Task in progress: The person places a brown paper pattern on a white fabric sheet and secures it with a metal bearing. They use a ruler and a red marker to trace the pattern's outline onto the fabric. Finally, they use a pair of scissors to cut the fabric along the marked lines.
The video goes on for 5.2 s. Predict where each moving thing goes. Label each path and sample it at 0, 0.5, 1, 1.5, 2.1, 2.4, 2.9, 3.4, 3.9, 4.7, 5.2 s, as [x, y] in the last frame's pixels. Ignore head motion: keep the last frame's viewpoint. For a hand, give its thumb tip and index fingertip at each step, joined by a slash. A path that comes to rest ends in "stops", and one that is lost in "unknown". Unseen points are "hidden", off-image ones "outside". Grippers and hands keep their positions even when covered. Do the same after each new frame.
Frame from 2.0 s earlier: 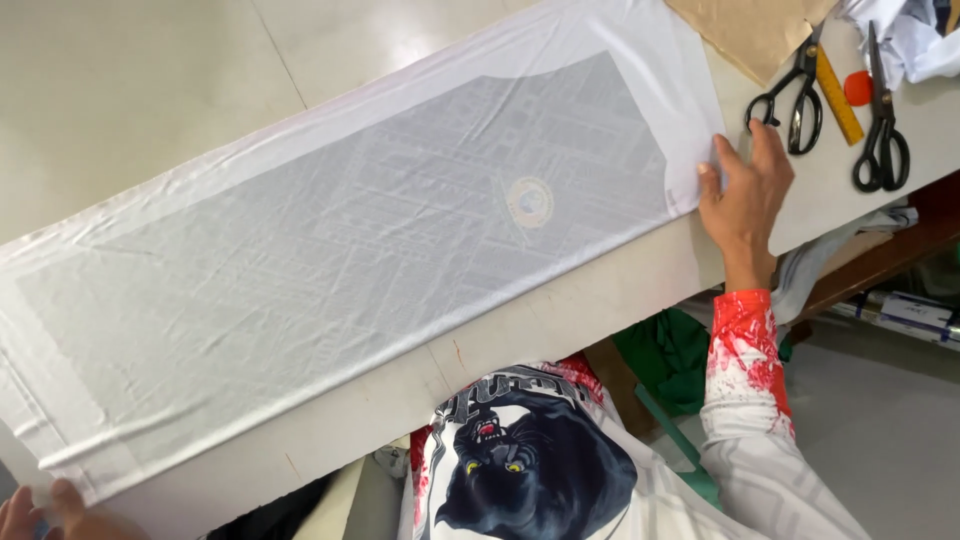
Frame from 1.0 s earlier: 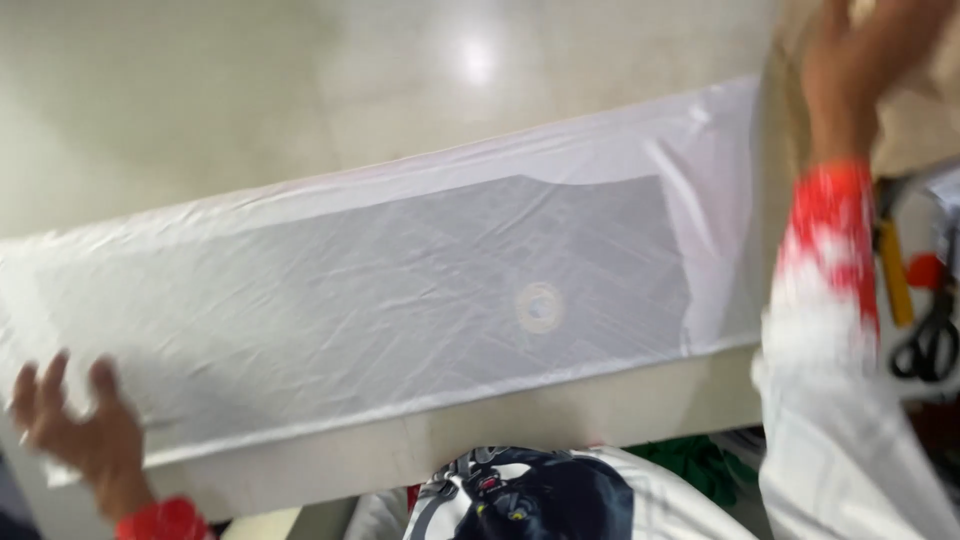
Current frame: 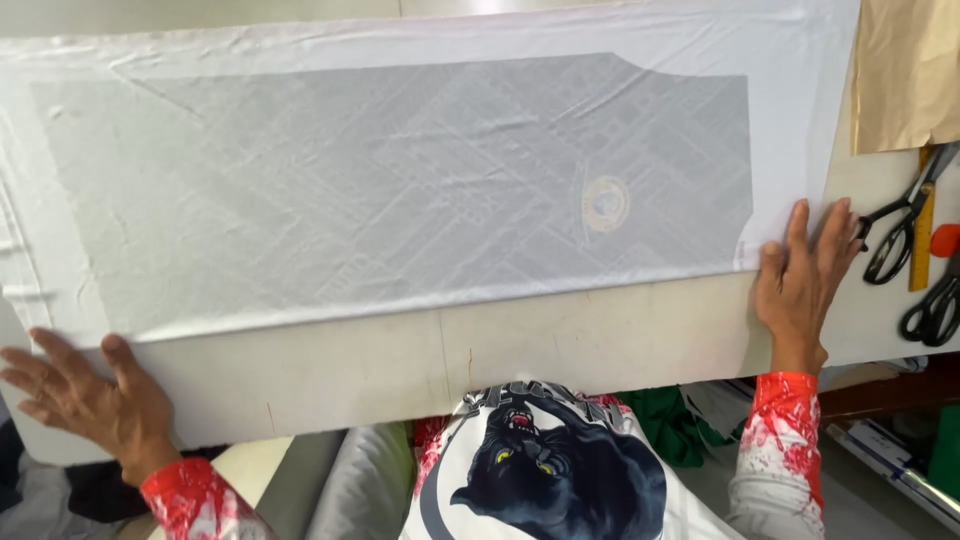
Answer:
folded white fabric with grey print: [420, 172] [414, 177] [444, 171] stops
brown paper pattern: [907, 67] [907, 67] [907, 67] outside [911, 131] [687, 188] [451, 297] [519, 350] [508, 290] [526, 198] [527, 179]
left hand: [114, 343]/[28, 331] [78, 355]/outside unknown
right hand: [775, 245]/[803, 202] [797, 276]/[841, 236] [935, 307]/outside outside [933, 300]/[945, 265] [953, 311]/[856, 254] [647, 328]/[660, 287] [655, 358]/[648, 337] [734, 323]/[761, 293] [750, 237]/[749, 223] [735, 230]/[744, 213]

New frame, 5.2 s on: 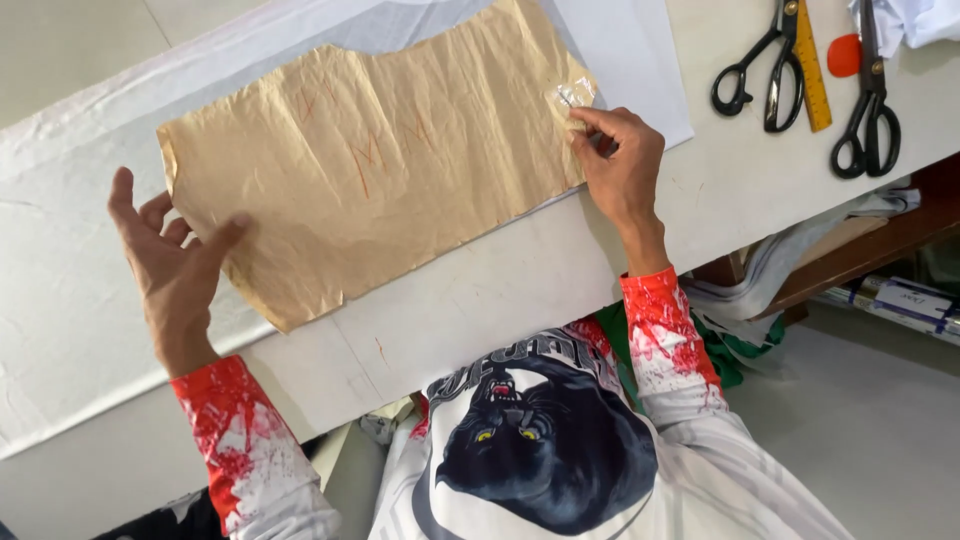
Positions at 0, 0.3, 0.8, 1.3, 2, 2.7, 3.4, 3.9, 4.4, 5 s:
left hand: [243, 217]/[126, 173] [229, 231]/[134, 195] [234, 232]/[162, 205] [240, 243]/[175, 214] [248, 248]/[197, 221] [252, 252]/[209, 230] [222, 289]/[186, 278] [248, 309]/[233, 305] [252, 304]/[237, 301] [225, 328]/[196, 328]
right hand: [572, 133]/[570, 113] [568, 132]/[564, 112] [569, 138]/[566, 118] [613, 172]/[620, 173] [585, 172]/[601, 182] [592, 164]/[602, 173] [556, 167]/[557, 158] [559, 169]/[564, 153] [562, 170]/[564, 153] [622, 170]/[625, 156]

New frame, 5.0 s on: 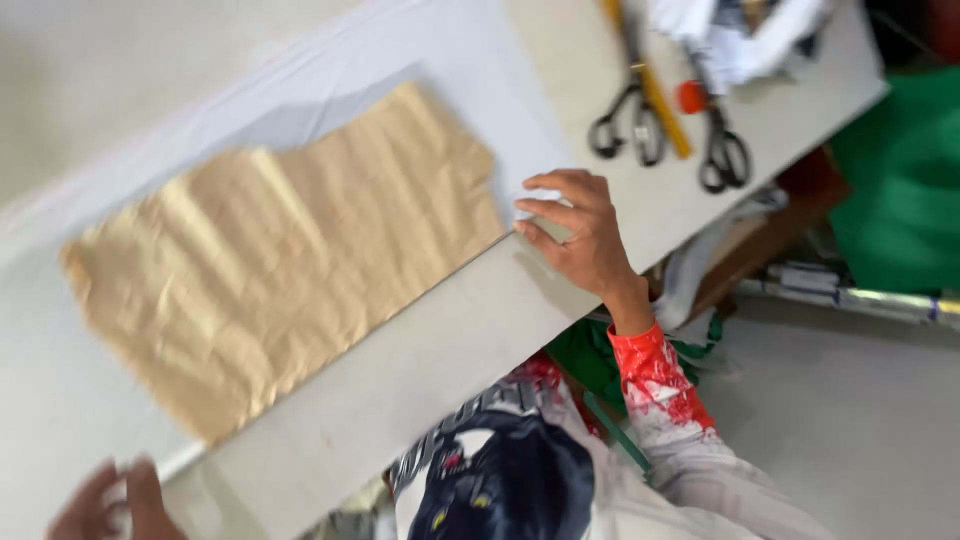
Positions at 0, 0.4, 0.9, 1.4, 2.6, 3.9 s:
dark metal ball bearing: hidden hidden outside outside [335, 244] [335, 244]
red tailor's chalk marker: [690, 98] [690, 98] [690, 98] [690, 98] [690, 98] [703, 78]
left hand: [141, 459]/[107, 467] [444, 385]/[444, 386] [427, 372]/[429, 402] [413, 367]/[416, 409] [424, 374]/[429, 398] [477, 271]/[482, 265]
right hand: [515, 221]/[516, 208] [664, 21]/[666, 4] outside [434, 71]/outside [554, 202]/[552, 195] [675, 84]/[711, 69]

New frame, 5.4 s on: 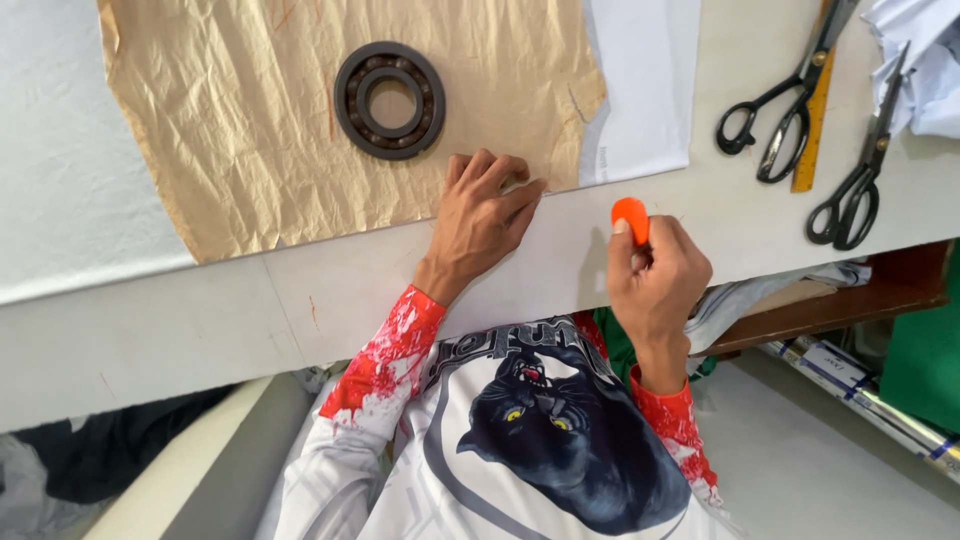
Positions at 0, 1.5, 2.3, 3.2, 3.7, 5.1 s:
yellow ruler: [818, 90] [818, 90] [862, 49] [848, 233] [583, 107] [560, 96]
red tailor's chalk marker: [630, 219] [788, 74] hidden [766, 337] [603, 296] [630, 146]
left hand: [537, 197]/[539, 191] [600, 115]/[612, 99] [603, 84]/[613, 88] [485, 107]/[513, 97] [547, 187]/[557, 134] [560, 198]/[560, 125]
right hand: [626, 224]/[633, 252] [766, 77]/[773, 92] [822, 174]/[849, 165] [763, 301]/[777, 300] [552, 257]/[575, 249] [591, 184]/[592, 157]

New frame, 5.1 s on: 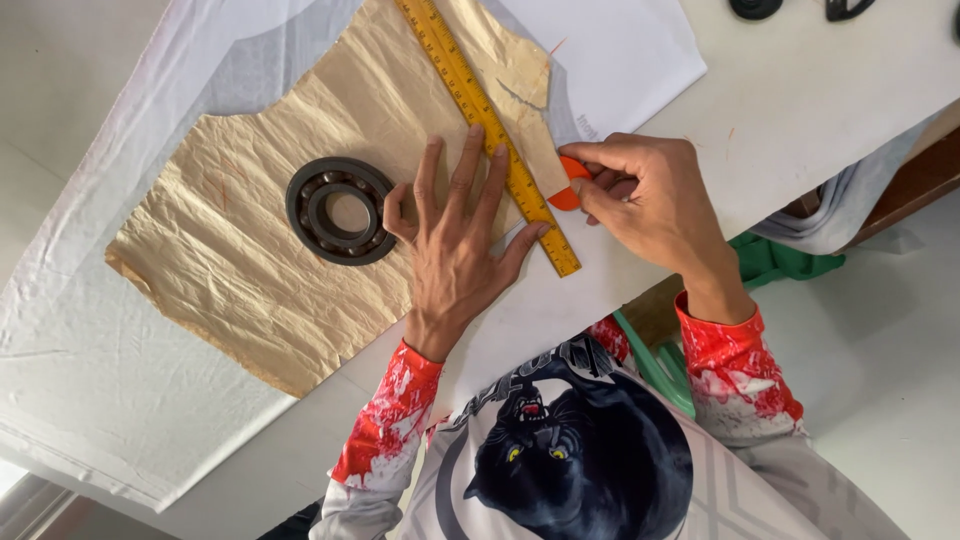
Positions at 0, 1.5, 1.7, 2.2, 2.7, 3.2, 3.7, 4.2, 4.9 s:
yellow ruler: [483, 120] [490, 107] [494, 103] [506, 98] [508, 97] [509, 99] [515, 98] [518, 97] [518, 116]
red tailor's chalk marker: [569, 181] [561, 140] [560, 135] [562, 129] [558, 130] [556, 120] [560, 105] [570, 80] [643, 252]
left hand: [547, 219]/[503, 147] [526, 215]/[508, 139] [521, 216]/[509, 139] [514, 220]/[514, 133] [510, 222]/[512, 134] [494, 223]/[509, 137] [480, 216]/[509, 140] [465, 216]/[506, 145] [513, 196]/[475, 185]
right hand: [575, 185]/[563, 150] [556, 143]/[547, 118] [552, 139]/[544, 116] [561, 130]/[555, 103] [555, 123]/[550, 103] [553, 110]/[550, 90] [566, 94]/[556, 73] [579, 74]/[569, 42] [607, 224]/[608, 227]

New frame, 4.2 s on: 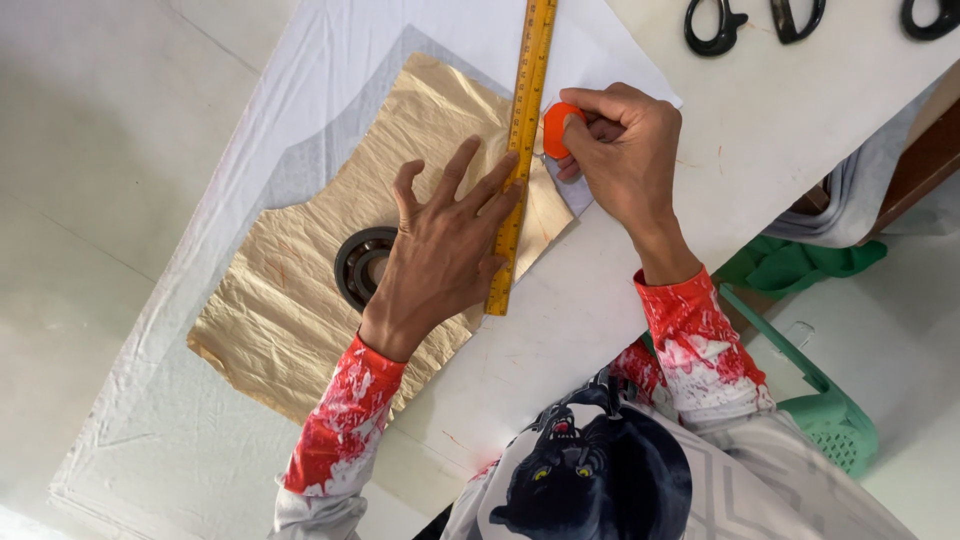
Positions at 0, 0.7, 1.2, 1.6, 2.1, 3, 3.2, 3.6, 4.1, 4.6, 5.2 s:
brown paper pattern: [375, 255] [375, 255] [375, 255] [375, 255] [375, 255] [377, 274] [374, 288] [350, 311] [356, 333] [356, 337] [338, 338]
yellow ruler: [519, 150] [525, 181] [535, 258] [551, 250] [582, 191] outside outside outside stops
red tailor's chalk marker: [561, 129] [653, 252] [575, 280] [616, 266] [691, 231] [830, 55] [837, 63] [853, 49] [874, 32] stops
black tailor's scissors: [753, 18] [753, 18] [753, 18] [753, 18] [753, 18] [753, 18] [753, 18] [753, 18] outside outside [703, 300]
left hand: [489, 258]/[516, 191] [529, 233]/[494, 230] [526, 235]/[506, 246] [540, 226]/[523, 235] [553, 235]/[524, 242] [499, 116]/[519, 102] [500, 127]/[506, 115] [335, 331]/[358, 327] [511, 243]/[496, 226] [526, 241]/[499, 222] [516, 240]/[490, 230]
right hand: [569, 123]/[555, 99] [619, 246]/[622, 248] [529, 319]/[559, 311] [586, 305]/[594, 299] [677, 270]/[666, 262] [830, 44]/outside [833, 51]/outside [801, 9]/outside outside [765, 30]/outside [779, 310]/[717, 283]

